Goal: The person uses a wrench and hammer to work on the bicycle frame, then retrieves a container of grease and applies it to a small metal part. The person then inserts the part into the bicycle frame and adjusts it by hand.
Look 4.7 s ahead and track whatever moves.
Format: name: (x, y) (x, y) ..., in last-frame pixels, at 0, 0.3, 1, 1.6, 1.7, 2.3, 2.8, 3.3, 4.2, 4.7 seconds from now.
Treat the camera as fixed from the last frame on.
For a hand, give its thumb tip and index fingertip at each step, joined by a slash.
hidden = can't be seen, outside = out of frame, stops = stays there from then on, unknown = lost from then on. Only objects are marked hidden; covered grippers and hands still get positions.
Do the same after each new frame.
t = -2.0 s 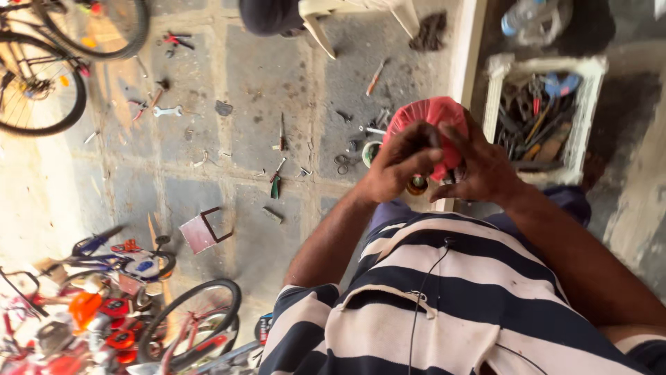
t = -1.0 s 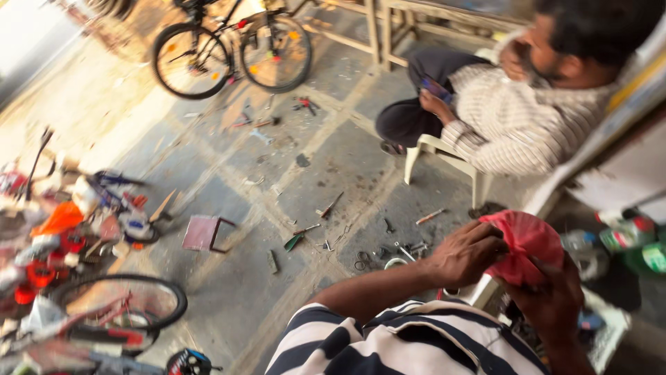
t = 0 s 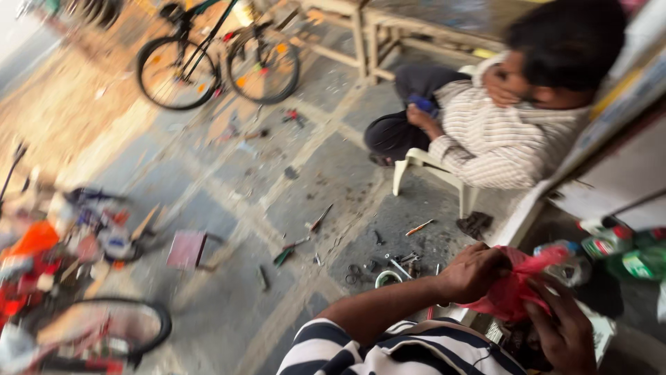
red plastic bag: (515, 285) (500, 296) (516, 308) (554, 300) (551, 294) (516, 297) (529, 309) (570, 374) outside outside
dirty patterned rag: hidden hidden (501, 356) (519, 365) (523, 367) (503, 360) hidden hidden outside outside
left hand: (503, 273)/(506, 266) (495, 301)/(501, 286) (488, 301)/(501, 286) (521, 283)/(514, 275) (530, 290)/(522, 281) (519, 307)/(509, 296) (528, 331)/(518, 318) outside (538, 332)/(532, 335) (551, 341)/(559, 354)
right hand: (527, 309)/(535, 286) (519, 311)/(520, 295) (518, 332)/(531, 318) (562, 326)/(565, 316) (537, 323)/(530, 315) (498, 313)/(518, 308) (507, 320)/(524, 330) outside outside outside

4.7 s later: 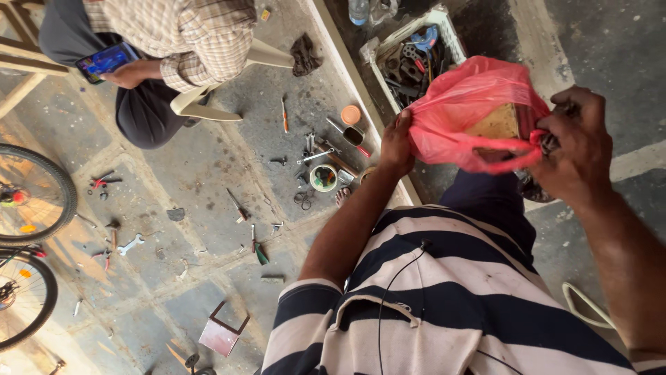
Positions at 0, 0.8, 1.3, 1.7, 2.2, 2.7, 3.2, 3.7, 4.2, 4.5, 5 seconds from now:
red plastic bag: (473, 112) (476, 11) (427, 44) hidden hidden hidden hidden hidden hidden hidden hidden
yellow grease tub: (497, 127) (606, 75) (467, 76) (292, 215) (192, 362) (80, 364) outside outside outside outside outside
red tub lid: hidden outside (492, 29) (280, 183) (179, 341) (77, 365) outside outside outside outside outside
dirty patterned rag: (538, 172) (664, 144) (506, 25) (283, 182) (150, 371) (69, 266) (0, 217) outside outside outside outside
left hand: (408, 108)/(423, 104) (422, 4)/(391, 17) (351, 201)/(339, 207) (309, 271)/(291, 270) outside/(175, 349) (72, 372)/(83, 368) outside outside outside outside outside
right hand: (507, 142)/(545, 130) (653, 133)/outside (515, 68)/(518, 60) (303, 199)/(293, 197) (168, 374)/outside (51, 279)/(48, 271) outside outside outside outside outside

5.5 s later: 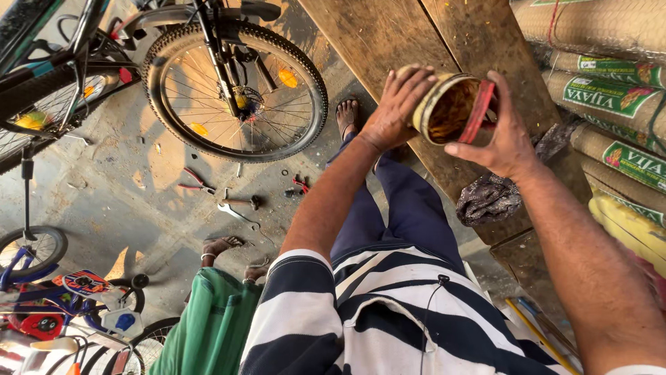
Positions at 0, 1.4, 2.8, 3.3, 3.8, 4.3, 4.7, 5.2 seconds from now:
yellow grease tub: (441, 106) (423, 82) stops
red tub lid: (478, 112) (489, 84) stops
dark metal bearing cup: (462, 148) (462, 148) (462, 148) (462, 148) (462, 148) (462, 148) (472, 155) (486, 166)
thin metal bearing ring: hidden hidden hidden hidden (473, 116) (472, 83) stops
left hand: (429, 133)/(432, 74) (404, 88)/(399, 75) (454, 151)/(463, 137) (451, 143)/(454, 117) (473, 121)/(463, 94) (458, 147)/(459, 123) (457, 146)/(457, 134) (488, 183)/(489, 143)
right hand: (451, 152)/(493, 74) (443, 120)/(448, 111) (480, 239)/(501, 213) (501, 242)/(519, 217) (494, 239)/(511, 214) (489, 244)/(506, 219) (498, 247)/(520, 222) (529, 233)/(571, 217)

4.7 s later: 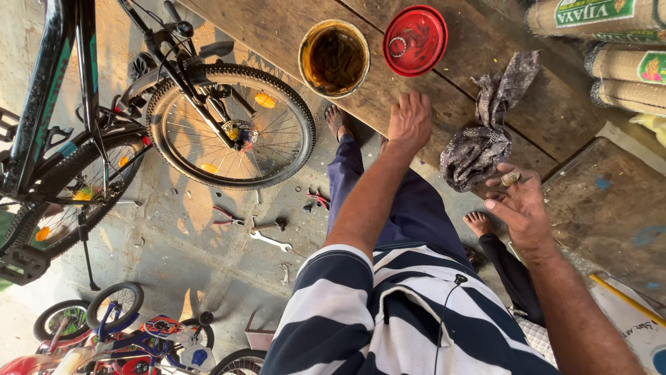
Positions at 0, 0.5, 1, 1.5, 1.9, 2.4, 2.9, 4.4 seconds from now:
dark metal bearing cup: (428, 116) (437, 120) (394, 196) (307, 260) (289, 283) (304, 273) (318, 262) (318, 271)
left hand: (425, 113)/(422, 101) (447, 140)/(433, 97) (399, 229)/(365, 187) (279, 300)/(283, 249) (268, 322)/(284, 261) (276, 310)/(303, 243) (289, 294)/(318, 227) (288, 307)/(319, 238)
right hand: (490, 206)/(508, 172) (500, 180)/(539, 148) (420, 213)/(466, 160) (329, 295)/(354, 242) outside/(272, 363) (313, 337)/(285, 339) (290, 343)/(317, 366) (287, 329)/(308, 371)

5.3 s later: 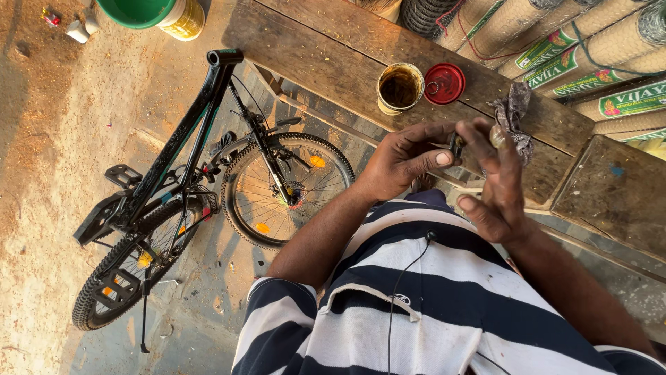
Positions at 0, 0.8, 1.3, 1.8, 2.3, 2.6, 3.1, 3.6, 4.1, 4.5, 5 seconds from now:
dark metal bearing cup: (456, 146) (454, 150) (454, 147) (457, 148) (455, 149) (467, 149) (459, 141) (450, 132) stops
left hand: (445, 157)/(456, 124) (448, 160)/(459, 128) (448, 163)/(459, 124) (451, 163)/(460, 127) (450, 157)/(463, 127) (451, 168)/(458, 130) (447, 142)/(455, 113) stops
right hand: (459, 195)/(500, 127) (446, 200)/(486, 145) (453, 194)/(472, 141) (459, 184)/(467, 139) (445, 200)/(486, 150) (458, 202)/(493, 156) (457, 177)/(475, 130) (449, 190)/(482, 128) (443, 173)/(462, 111) (495, 180)/(472, 127) (486, 188)/(489, 122)

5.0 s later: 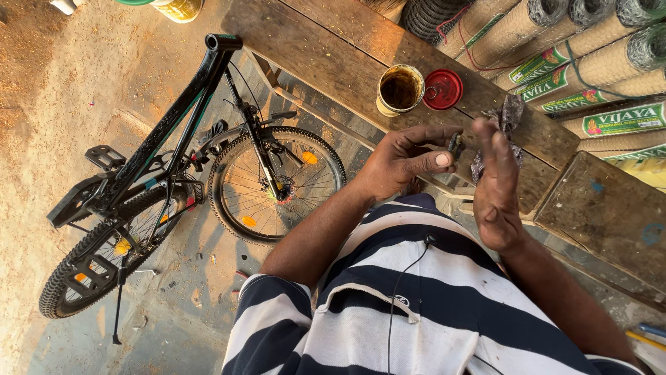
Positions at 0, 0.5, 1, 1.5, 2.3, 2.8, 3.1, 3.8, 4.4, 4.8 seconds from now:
left hand: (446, 160)/(457, 131) (447, 161)/(460, 129) (443, 163)/(458, 133) (445, 169)/(445, 118) (442, 169)/(458, 131) (443, 165)/(455, 130) (442, 162)/(457, 140) (443, 173)/(457, 137) (448, 165)/(461, 135) (444, 163)/(461, 137)
right hand: (485, 206)/(493, 143) (458, 206)/(500, 146) (452, 207)/(493, 148) (485, 202)/(502, 136) (455, 207)/(502, 149) (459, 209)/(509, 142) (454, 215)/(499, 139) (437, 215)/(492, 153) (464, 211)/(510, 136) (442, 214)/(501, 156)

